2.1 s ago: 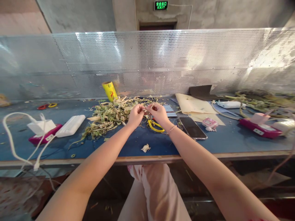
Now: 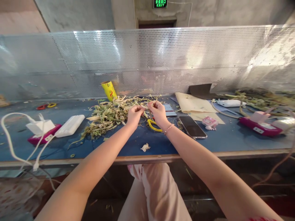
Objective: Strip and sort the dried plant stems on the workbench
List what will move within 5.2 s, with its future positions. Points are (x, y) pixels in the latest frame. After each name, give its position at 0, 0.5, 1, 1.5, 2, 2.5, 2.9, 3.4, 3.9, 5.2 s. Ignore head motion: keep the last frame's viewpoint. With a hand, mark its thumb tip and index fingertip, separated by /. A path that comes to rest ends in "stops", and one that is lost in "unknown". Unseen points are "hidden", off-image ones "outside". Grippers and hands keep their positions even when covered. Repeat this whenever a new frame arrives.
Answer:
left hand: (145, 108)/(143, 110) (147, 111)/(144, 111) (148, 111)/(147, 114) (145, 112)/(145, 112) (147, 111)/(145, 112) (145, 111)/(144, 114) (144, 113)/(144, 114) (143, 113)/(143, 114) (147, 118)/(147, 118) (148, 110)/(149, 111)
right hand: (148, 105)/(149, 105) (146, 108)/(147, 108) (149, 110)/(146, 110) (147, 109)/(143, 109) (147, 109)/(144, 109) (146, 110)/(145, 112) (146, 111)/(144, 112) (148, 106)/(147, 105) (152, 102)/(149, 106) (150, 104)/(146, 106)

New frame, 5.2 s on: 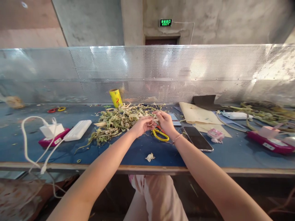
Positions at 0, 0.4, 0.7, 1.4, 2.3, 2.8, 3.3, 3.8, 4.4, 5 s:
thin dried plant stem: (154, 117) (154, 118) (153, 118) (155, 116) (155, 116) (149, 115) (153, 116) stops
left hand: (154, 119)/(154, 120) (154, 120)/(152, 120) (154, 119)/(153, 120) (154, 120)/(153, 118) (154, 119)/(153, 118) (145, 114)/(145, 113) (153, 118)/(150, 115) (153, 116)/(151, 118) (152, 118)/(150, 118) (153, 120)/(152, 117)
right hand: (156, 113)/(151, 114) (155, 114)/(150, 115) (155, 113)/(150, 114) (158, 113)/(156, 118) (158, 112)/(154, 114) (153, 115)/(149, 118) (155, 114)/(153, 116) stops

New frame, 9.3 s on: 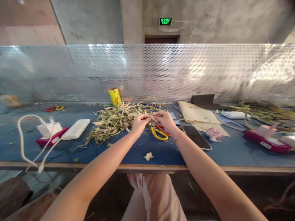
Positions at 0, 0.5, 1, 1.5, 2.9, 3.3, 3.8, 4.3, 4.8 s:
thin dried plant stem: (152, 116) (152, 115) (155, 114) (154, 114) (146, 113) stops
left hand: (153, 118)/(151, 118) (152, 116)/(150, 118) (155, 120)/(153, 121) (151, 114)/(149, 115) (144, 113)/(142, 114) (147, 115)/(146, 116) (142, 112)/(141, 114) (145, 114)/(145, 115) (144, 114)/(144, 115)
right hand: (152, 116)/(152, 116) (154, 113)/(153, 114) (157, 110)/(156, 110) (156, 112)/(154, 111) (150, 114)/(146, 115) (154, 111)/(150, 111) (152, 112)/(148, 112) (156, 111)/(151, 112) (152, 114)/(153, 119)

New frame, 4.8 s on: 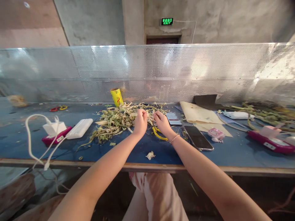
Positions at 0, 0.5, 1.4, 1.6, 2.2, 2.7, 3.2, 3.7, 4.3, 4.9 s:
left hand: (145, 114)/(145, 114) (151, 118)/(151, 119) (153, 113)/(151, 118) (152, 113)/(151, 118) (147, 113)/(146, 117) (147, 113)/(146, 117) (146, 111)/(145, 115) (146, 110)/(145, 114) (151, 116)/(150, 118) (152, 117)/(150, 118)
right hand: (154, 114)/(155, 119) (156, 117)/(156, 120) (155, 114)/(153, 116) (155, 114)/(153, 116) (151, 117)/(149, 119) (153, 113)/(153, 116) (151, 118)/(152, 120) (148, 118)/(150, 119) (153, 116)/(154, 120) (154, 117)/(151, 121)

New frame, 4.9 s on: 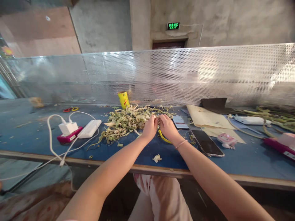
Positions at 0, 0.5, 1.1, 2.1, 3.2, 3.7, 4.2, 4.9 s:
left hand: (159, 119)/(157, 120) (160, 115)/(158, 120) (159, 117)/(156, 120) (156, 115)/(154, 118) (154, 114)/(152, 116) (157, 116)/(155, 117) (158, 116)/(156, 118) (158, 115)/(158, 117)
right hand: (161, 119)/(158, 123) (161, 117)/(160, 119) (162, 116)/(162, 119) (161, 114)/(161, 117) (162, 113)/(163, 116) (165, 111)/(165, 115) (166, 111)/(168, 115) (161, 114)/(164, 117)

